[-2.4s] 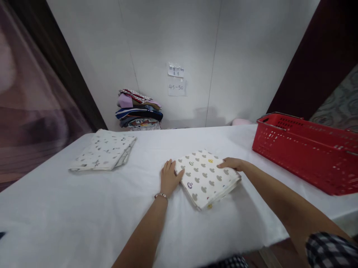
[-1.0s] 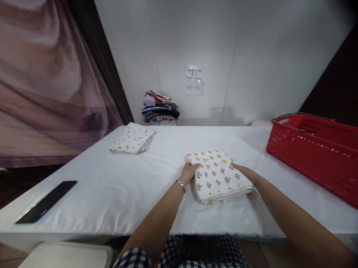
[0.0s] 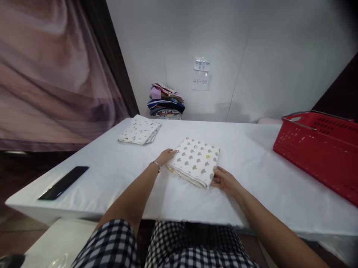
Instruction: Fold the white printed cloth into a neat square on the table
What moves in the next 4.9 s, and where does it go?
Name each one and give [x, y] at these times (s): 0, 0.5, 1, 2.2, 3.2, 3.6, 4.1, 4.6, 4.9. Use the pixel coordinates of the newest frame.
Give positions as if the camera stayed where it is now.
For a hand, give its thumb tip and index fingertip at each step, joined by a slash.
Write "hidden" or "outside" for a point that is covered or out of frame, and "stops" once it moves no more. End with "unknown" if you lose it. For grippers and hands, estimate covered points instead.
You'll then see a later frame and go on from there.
left hand: [177, 152]/[174, 152] [167, 163]/[166, 160] [175, 173]/[177, 174] [184, 170]/[185, 176] [183, 170]/[181, 176] [181, 171]/[179, 176] [176, 166]/[178, 169] [166, 163]/[167, 162] [180, 165]/[182, 159]
right hand: [213, 170]/[213, 166] [205, 179]/[202, 175] [191, 174]/[189, 173] [190, 168]/[191, 172] [188, 169]/[192, 174] [189, 170]/[190, 173] [189, 170]/[189, 171] [186, 176]/[185, 172] [188, 180]/[185, 175]

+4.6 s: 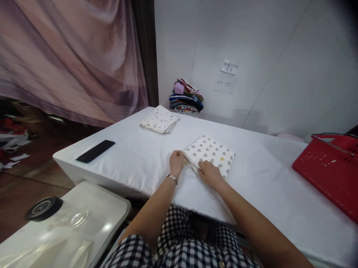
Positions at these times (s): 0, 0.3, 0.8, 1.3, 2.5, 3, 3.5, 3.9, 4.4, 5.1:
white cloth with gray mouse-head print: [209, 155] [210, 154] [210, 156] [209, 157] [226, 170] stops
left hand: [183, 154]/[183, 153] [197, 159]/[198, 153] [195, 157]/[196, 154] [191, 149]/[189, 149] [205, 162]/[204, 162] [206, 161]/[199, 157] unknown
right hand: [200, 170]/[199, 166] [201, 174]/[199, 169] [218, 186]/[213, 179] [221, 167]/[220, 170] [226, 175]/[227, 165] [216, 165]/[217, 157] [215, 166]/[215, 160] [215, 166]/[215, 160] [222, 167]/[223, 160] [235, 161]/[237, 165]

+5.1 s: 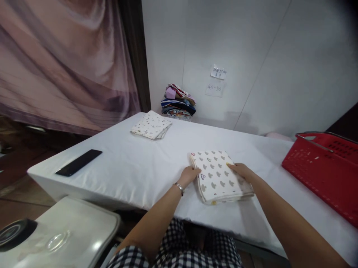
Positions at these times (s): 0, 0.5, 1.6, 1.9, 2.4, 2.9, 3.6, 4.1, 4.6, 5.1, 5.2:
white cloth with gray mouse-head print: [219, 175] [223, 162] [221, 160] stops
left hand: [200, 170]/[197, 174] [206, 162]/[204, 165] [196, 151]/[192, 147] [196, 149]/[197, 147] [196, 149]/[196, 149] [193, 149]/[195, 148] [194, 158]/[203, 151] [196, 154]/[200, 151] [202, 160]/[203, 162] [202, 160]/[203, 160] [203, 159]/[204, 157]
right hand: [228, 164]/[230, 168] [229, 151]/[232, 150] [211, 159]/[210, 154] [211, 159]/[210, 154] [211, 159]/[210, 154] [211, 159]/[210, 154] [210, 161]/[210, 156] [208, 173]/[209, 163] [209, 165]/[209, 166] [208, 169]/[208, 167] [208, 169]/[207, 168]

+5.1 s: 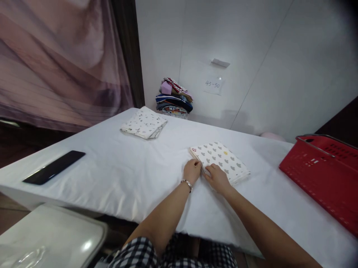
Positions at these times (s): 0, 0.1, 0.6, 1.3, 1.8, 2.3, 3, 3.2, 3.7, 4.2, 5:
white cloth with gray mouse-head print: [219, 162] [219, 162] [218, 162] [216, 163] [222, 171] [223, 172] [223, 173] [223, 173] [213, 166] [206, 171] [206, 172]
left hand: [200, 163]/[201, 163] [201, 163]/[202, 160] [202, 164]/[204, 162] [205, 165]/[198, 157] [202, 164]/[196, 156] [204, 168]/[198, 157] [207, 167]/[196, 159] [207, 166]/[196, 160] [198, 151]/[190, 140] [189, 166]/[182, 157] [195, 186]/[197, 182]
right hand: [206, 173]/[205, 172] [206, 174]/[205, 173] [214, 196]/[207, 189] [231, 160]/[234, 158] [240, 174]/[236, 178] [239, 165]/[233, 170] [239, 170]/[235, 174] [238, 169]/[234, 175] [232, 169]/[228, 167] [227, 192]/[228, 182] [211, 193]/[209, 191]

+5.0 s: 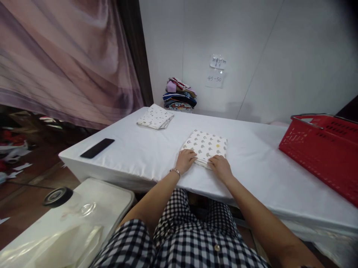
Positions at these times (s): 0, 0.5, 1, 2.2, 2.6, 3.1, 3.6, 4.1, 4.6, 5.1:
left hand: [197, 158]/[198, 156] [196, 156]/[197, 157] [196, 160]/[198, 158] [203, 161]/[203, 161] [203, 161]/[203, 162] [202, 162]/[201, 163] [202, 161]/[201, 161] [193, 155]/[197, 152] [194, 153]/[198, 154] [192, 156]/[197, 155]

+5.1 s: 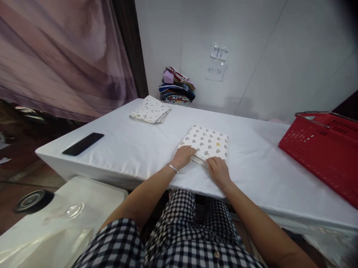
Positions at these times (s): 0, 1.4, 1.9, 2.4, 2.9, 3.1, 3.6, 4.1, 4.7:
white cloth with gray mouse-head print: [205, 144] [203, 144] [202, 146] [203, 147] [204, 147] [205, 148] [203, 148] [214, 144] [214, 143]
left hand: [191, 154]/[197, 152] [191, 160]/[199, 157] [193, 157]/[198, 156] [192, 140]/[189, 135] [191, 141]/[190, 136] [191, 140]/[189, 135] [187, 137]/[184, 136] [197, 147]/[197, 143] [196, 146]/[198, 145]
right hand: [210, 164]/[206, 162] [203, 155]/[202, 150] [207, 144]/[210, 138] [207, 144]/[209, 138] [206, 136]/[207, 133] [210, 136]/[211, 133] [219, 138]/[226, 139] [224, 132]/[228, 127] [206, 141]/[205, 136]

